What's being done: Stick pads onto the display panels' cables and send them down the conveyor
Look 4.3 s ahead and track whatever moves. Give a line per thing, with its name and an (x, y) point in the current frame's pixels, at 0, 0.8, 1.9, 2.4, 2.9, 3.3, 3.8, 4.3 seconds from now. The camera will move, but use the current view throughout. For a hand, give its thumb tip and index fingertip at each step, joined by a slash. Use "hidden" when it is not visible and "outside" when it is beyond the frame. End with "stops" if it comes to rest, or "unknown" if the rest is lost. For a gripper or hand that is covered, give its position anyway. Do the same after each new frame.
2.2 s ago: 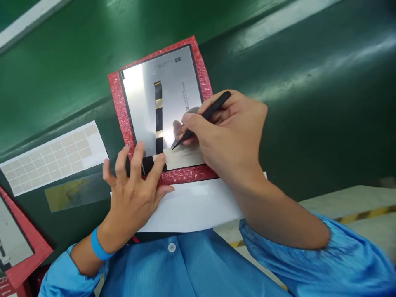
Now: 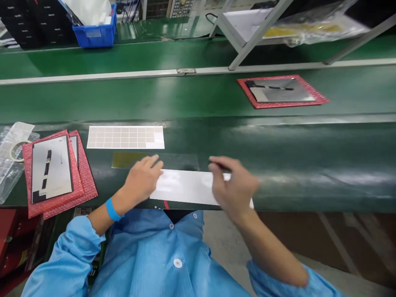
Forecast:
black tweezers: (222, 167) (187, 187) (268, 130) (280, 125) (300, 129) (316, 142) (286, 144) (205, 130)
display panel on red bubble wrap: (282, 91) (282, 91) (282, 91) (249, 72) (274, 61) (285, 92) (209, 152) (201, 151)
blank white backing sheet: (199, 187) (192, 187) (176, 199) stops
left hand: (158, 172)/(160, 165) (138, 166)/(137, 155) (227, 91)/(217, 92) (232, 68)/(225, 64) (286, 40)/(268, 46) (265, 83)/(240, 97) (187, 163)/(180, 160) (149, 175)/(151, 172)
right hand: (211, 161)/(212, 159) (187, 202)/(171, 198) (270, 123)/(261, 124) (274, 116)/(266, 122) (301, 116)/(280, 126) (343, 132)/(311, 137) (286, 130)/(283, 140) (197, 125)/(200, 131)

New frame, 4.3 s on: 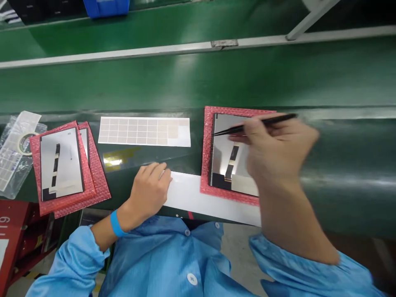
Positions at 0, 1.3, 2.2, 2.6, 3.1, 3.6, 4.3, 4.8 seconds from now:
black tweezers: (255, 125) (157, 139) (155, 138) (155, 138) (234, 127) (289, 158) (297, 155) (297, 155)
small yellow tape piece: hidden (144, 158) (144, 158) (144, 158) (202, 149) (238, 174) stops
left hand: (167, 177)/(168, 172) (139, 167)/(137, 156) (140, 167)/(138, 156) (141, 167)/(138, 156) (136, 164)/(139, 150) (229, 177)/(233, 166) (226, 179)/(234, 167) (225, 179)/(236, 169)
right hand: (244, 117)/(245, 126) (147, 136)/(154, 140) (146, 137)/(152, 139) (144, 137)/(152, 140) (232, 119)/(238, 127) (276, 149)/(281, 157) (274, 151)/(274, 152) (274, 152)/(274, 149)

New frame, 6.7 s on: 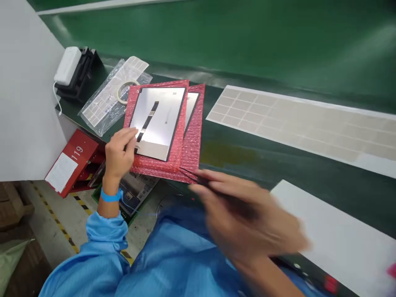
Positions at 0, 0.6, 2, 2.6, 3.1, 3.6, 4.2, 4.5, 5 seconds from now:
black tweezers: (217, 190) (154, 161) (159, 158) (160, 137) (159, 135) (167, 163) (172, 163) (173, 163) (291, 156)
display panel on red bubble wrap: (156, 123) (175, 117) (177, 117) (176, 119) (173, 121) (171, 125) (174, 123) (173, 122) (145, 119)
left hand: (141, 139)/(148, 135) (138, 142)/(144, 138) (136, 145)/(145, 138) (139, 149)/(146, 138) (136, 154)/(145, 140) (143, 152)/(142, 153) (144, 153)/(148, 156) (145, 156)/(144, 157) (125, 145)/(146, 140)
right hand: (178, 181)/(188, 181) (152, 163)/(146, 166) (153, 158)/(154, 159) (153, 143)/(156, 137) (153, 138)/(157, 136) (161, 162)/(160, 161) (165, 162)/(164, 163) (165, 162)/(164, 161) (289, 149)/(282, 159)

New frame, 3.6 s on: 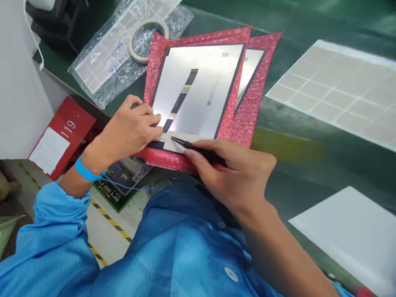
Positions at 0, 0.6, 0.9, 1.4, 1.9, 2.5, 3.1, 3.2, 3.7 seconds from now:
black tweezers: (199, 151) (205, 151) (205, 151) outside (318, 222) (178, 164) (193, 181) (192, 180) (178, 172)
display panel on red bubble wrap: (196, 97) (201, 98) (200, 98) (195, 74) (197, 106) (199, 104) (199, 104) (199, 104) (194, 106)
left hand: (160, 134)/(156, 135) (163, 135)/(162, 138) (161, 140)/(157, 140) (140, 122)/(184, 116) (159, 148)/(170, 141) (168, 151)/(176, 141) (170, 151)/(176, 143) stops
right hand: (189, 150)/(188, 149) (194, 150)/(191, 151) (192, 149)/(191, 147) outside (272, 203)/(293, 199) (177, 174)/(173, 172) (187, 172)/(188, 179) (185, 172)/(186, 179) (178, 170)/(177, 172)

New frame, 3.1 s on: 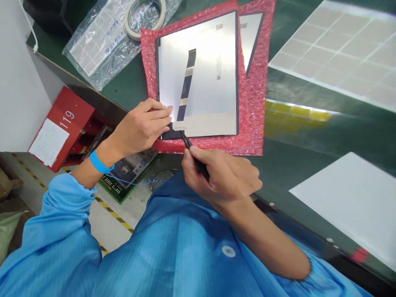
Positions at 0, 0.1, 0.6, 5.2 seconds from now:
black tweezers: (194, 155) (193, 155) (178, 149) hidden
display panel on red bubble wrap: (198, 76) (198, 76) (193, 80) (195, 49)
right hand: (187, 147)/(188, 153) (185, 148)/(186, 153) (178, 148)/(178, 149) unknown

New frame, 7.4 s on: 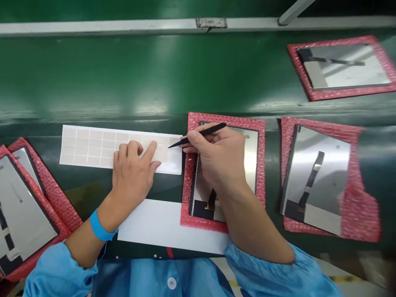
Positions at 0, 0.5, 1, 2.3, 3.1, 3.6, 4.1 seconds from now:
black tweezers: (197, 135) (198, 139) (195, 139) (271, 191) (269, 188) (269, 188) (273, 189)
small beige adhesive pad: (161, 155) (161, 155) (164, 155) (241, 204) (236, 200) (233, 203) (233, 202)
left hand: (153, 161)/(154, 145) (155, 160)/(154, 142) (154, 160)/(155, 142) (206, 205)/(214, 197) (203, 206)/(216, 199) (200, 207)/(218, 203) (199, 207)/(216, 202)
right hand: (183, 133)/(191, 135) (181, 138)/(189, 140) (177, 138)/(186, 140) (249, 181)/(262, 187) (243, 181)/(260, 187) (246, 182)/(262, 188) (248, 182)/(263, 186)

